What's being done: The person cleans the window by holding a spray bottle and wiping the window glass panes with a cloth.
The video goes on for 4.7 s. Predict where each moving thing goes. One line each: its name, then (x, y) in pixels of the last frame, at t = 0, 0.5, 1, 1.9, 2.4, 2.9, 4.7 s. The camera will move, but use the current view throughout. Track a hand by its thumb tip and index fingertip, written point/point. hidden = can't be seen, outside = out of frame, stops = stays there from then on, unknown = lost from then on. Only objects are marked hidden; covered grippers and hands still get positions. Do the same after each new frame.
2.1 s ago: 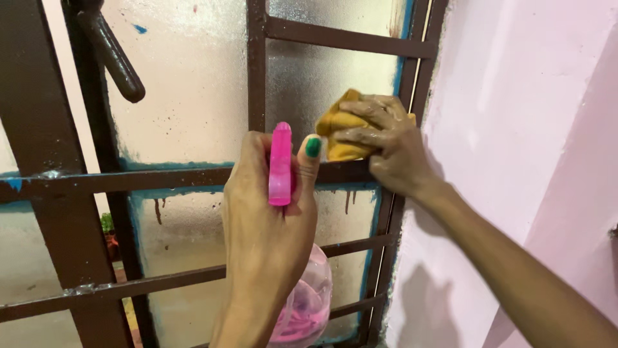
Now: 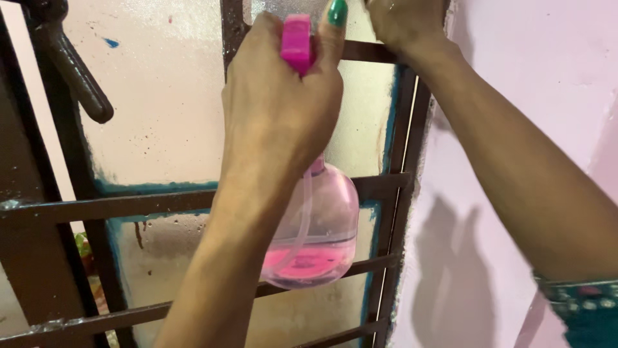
pink spray bottle: (309, 184) (288, 182) (272, 197) (291, 203) (290, 193) (267, 195) (294, 198)
yellow cloth: hidden hidden hidden hidden (345, 15) (275, 17) outside
left hand: (333, 16)/(303, 60) (306, 16)/(275, 62) (288, 42)/(257, 91) (307, 55)/(284, 94) (304, 45)/(281, 81) (272, 48)/(243, 83) (309, 58)/(283, 91)

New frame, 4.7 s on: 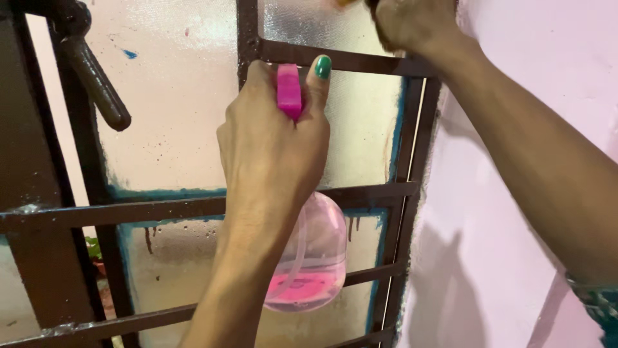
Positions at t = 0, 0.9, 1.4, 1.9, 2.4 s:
pink spray bottle: (305, 213) (246, 222) (242, 214) (274, 228) (290, 230)
yellow cloth: (348, 4) (326, 13) (323, 13) (320, 13) (335, 18)
left hand: (322, 69)/(294, 102) (248, 67)/(221, 111) (244, 65)/(219, 107) (290, 73)/(257, 110) (304, 88)/(279, 125)
right hand: (384, 3)/(387, 20) outside/(316, 9) (341, 3)/outside (359, 23)/(334, 15) (375, 9)/(365, 8)

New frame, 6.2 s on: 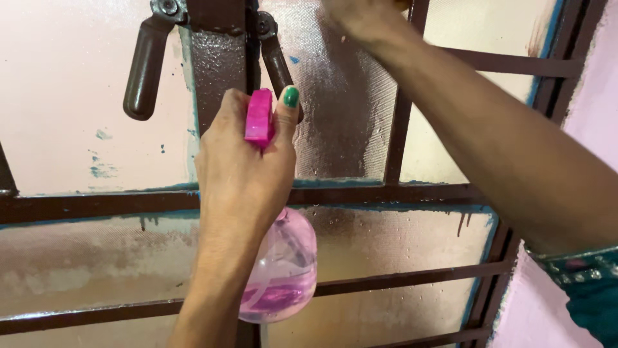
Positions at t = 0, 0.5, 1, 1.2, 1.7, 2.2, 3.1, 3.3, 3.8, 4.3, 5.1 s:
pink spray bottle: (277, 224) (278, 230) (275, 239) (281, 242) (289, 254) (294, 283) (319, 297) (330, 297) (338, 299) (320, 301) (327, 307)
yellow cloth: hidden (366, 9) (368, 18) (361, 32) (345, 63) (331, 90) (334, 127) (331, 139) (333, 120) (308, 152) (332, 148)
left hand: (291, 96)/(262, 128) (291, 100)/(259, 132) (288, 108)/(257, 141) (295, 110)/(263, 141) (305, 127)/(275, 154) (310, 166)/(283, 183) (330, 188)/(307, 204) (345, 183)/(319, 198) (357, 195)/(334, 209) (327, 204)/(309, 217) (339, 216)/(322, 230)

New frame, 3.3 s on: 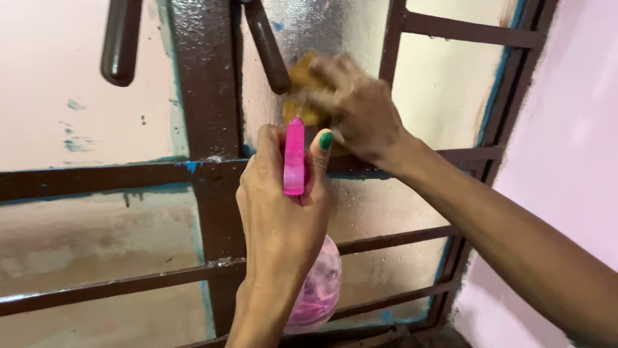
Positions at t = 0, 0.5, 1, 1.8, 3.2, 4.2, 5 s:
pink spray bottle: (311, 259) (320, 261) (300, 263) (308, 269) (396, 242) (398, 248) (383, 249)
yellow cloth: (307, 87) (309, 64) (281, 103) (308, 97) (389, 107) (446, 101) (437, 94)
left hand: (326, 133)/(296, 152) (340, 146)/(313, 164) (305, 159)/(284, 174) (319, 171)/(299, 188) (424, 150)/(394, 159) (421, 168)/(398, 174) (402, 186)/(379, 178)
right hand: (309, 122)/(301, 111) (299, 88)/(283, 69) (280, 94)/(270, 91) (306, 134)/(304, 122) (384, 144)/(381, 136) (451, 121)/(433, 112) (430, 111)/(412, 99)

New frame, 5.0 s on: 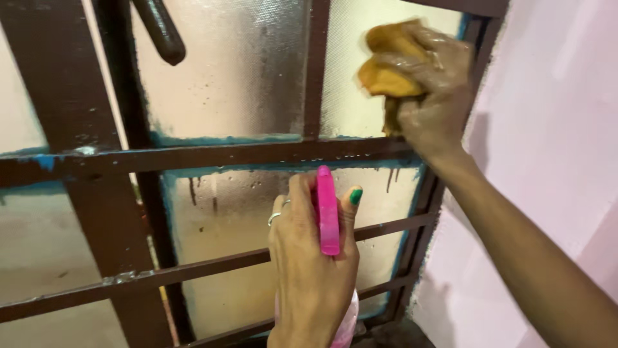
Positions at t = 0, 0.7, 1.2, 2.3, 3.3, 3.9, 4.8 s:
pink spray bottle: (332, 280) (320, 287) (333, 315) outside outside outside outside
yellow cloth: (394, 70) (385, 199) (343, 186) (355, 197) (251, 192) (207, 217) (238, 195)
left hand: (355, 192)/(325, 181) (340, 218)/(312, 208) (360, 245)/(331, 235) (340, 281)/(311, 275) (263, 286)/(242, 295) (221, 299)/(191, 299) (245, 305)/(221, 300)
right hand: (385, 91)/(365, 76) (381, 213)/(380, 205) (344, 200)/(326, 200) (362, 214)/(342, 203) (234, 205)/(228, 206) (193, 244)/(194, 250) (244, 206)/(231, 206)

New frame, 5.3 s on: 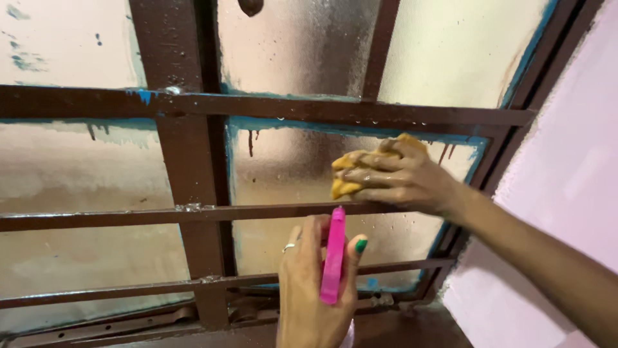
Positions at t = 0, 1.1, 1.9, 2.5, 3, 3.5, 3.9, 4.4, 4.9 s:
pink spray bottle: (329, 298) (385, 290) (370, 296) (345, 315) (358, 322) (366, 326) (356, 323) (295, 329) outside
yellow cloth: (367, 169) (450, 157) (430, 155) (417, 175) (372, 174) (437, 158) (393, 147) (327, 159) (289, 156)
left hand: (361, 234)/(338, 232) (411, 237)/(389, 228) (395, 242)/(372, 227) (368, 254)/(353, 249) (387, 259)/(364, 252) (393, 264)/(373, 252) (385, 264)/(360, 244) (315, 254)/(296, 248) (259, 268)/(241, 266)
right hand: (364, 192)/(350, 195) (465, 167)/(445, 160) (430, 163)/(421, 160) (418, 178)/(408, 183) (384, 193)/(367, 194) (450, 176)/(427, 164) (387, 152)/(380, 148) (324, 178)/(315, 169) (280, 181)/(279, 169)

